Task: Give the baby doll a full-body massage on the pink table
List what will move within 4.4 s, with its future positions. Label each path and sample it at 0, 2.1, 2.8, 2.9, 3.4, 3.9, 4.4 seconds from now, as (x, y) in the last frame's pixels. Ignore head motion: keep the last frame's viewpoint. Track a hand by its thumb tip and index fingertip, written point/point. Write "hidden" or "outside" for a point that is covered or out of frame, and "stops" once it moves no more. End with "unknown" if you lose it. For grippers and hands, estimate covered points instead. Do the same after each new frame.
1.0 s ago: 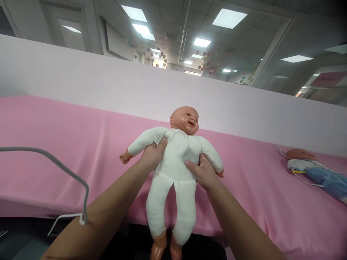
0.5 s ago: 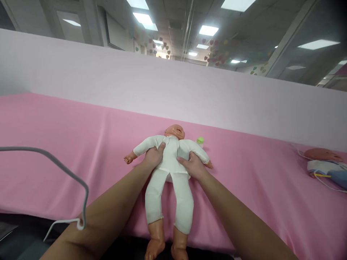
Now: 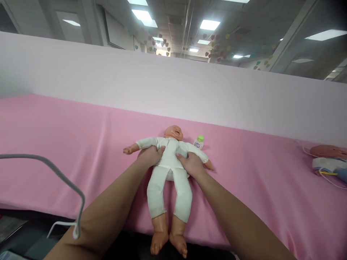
baby doll in white outfit: (170, 160) (170, 165) stops
left hand: (165, 146)/(158, 152) (177, 137)/(167, 126) (174, 134)/(167, 127) (174, 134)/(167, 127) (173, 128)/(172, 128) (165, 126)/(167, 126) (172, 130)/(170, 127)

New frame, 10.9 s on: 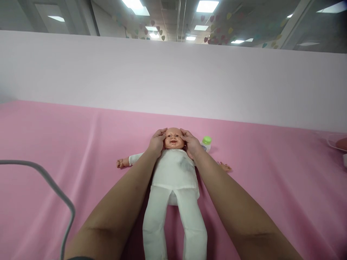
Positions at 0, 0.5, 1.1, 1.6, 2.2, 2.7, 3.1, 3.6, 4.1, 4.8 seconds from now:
right hand: (181, 136)/(180, 129) (172, 146)/(181, 127) (171, 144)/(179, 128) (176, 138)/(178, 129) (172, 141)/(178, 130) (177, 138)/(177, 129) unknown

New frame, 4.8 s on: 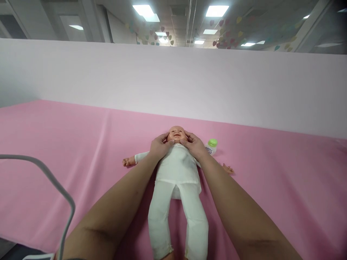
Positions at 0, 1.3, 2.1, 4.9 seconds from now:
left hand: (174, 141)/(170, 133) (171, 136)/(171, 133) (171, 137)/(170, 133) (200, 127)/(206, 132)
right hand: (180, 140)/(183, 131) (186, 135)/(183, 131) (184, 136)/(183, 131) (204, 140)/(203, 130)

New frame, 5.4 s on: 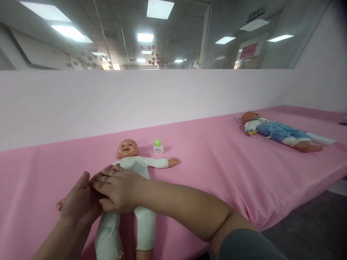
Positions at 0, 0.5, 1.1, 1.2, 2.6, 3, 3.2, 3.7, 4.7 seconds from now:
left hand: (91, 169)/(111, 163) (72, 169)/(108, 163) (67, 172)/(102, 163) (71, 174)/(103, 163) (73, 172)/(107, 165) (118, 176)/(120, 167) (124, 183)/(122, 172) (125, 185)/(125, 172) (122, 172)/(128, 163)
right hand: (97, 202)/(91, 184) (76, 255)/(80, 199) (80, 256)/(85, 200) (76, 257)/(82, 198) (88, 248)/(93, 190) (127, 214)/(117, 190) (136, 216)/(124, 200) (135, 182)/(132, 164) (140, 183)/(138, 161)

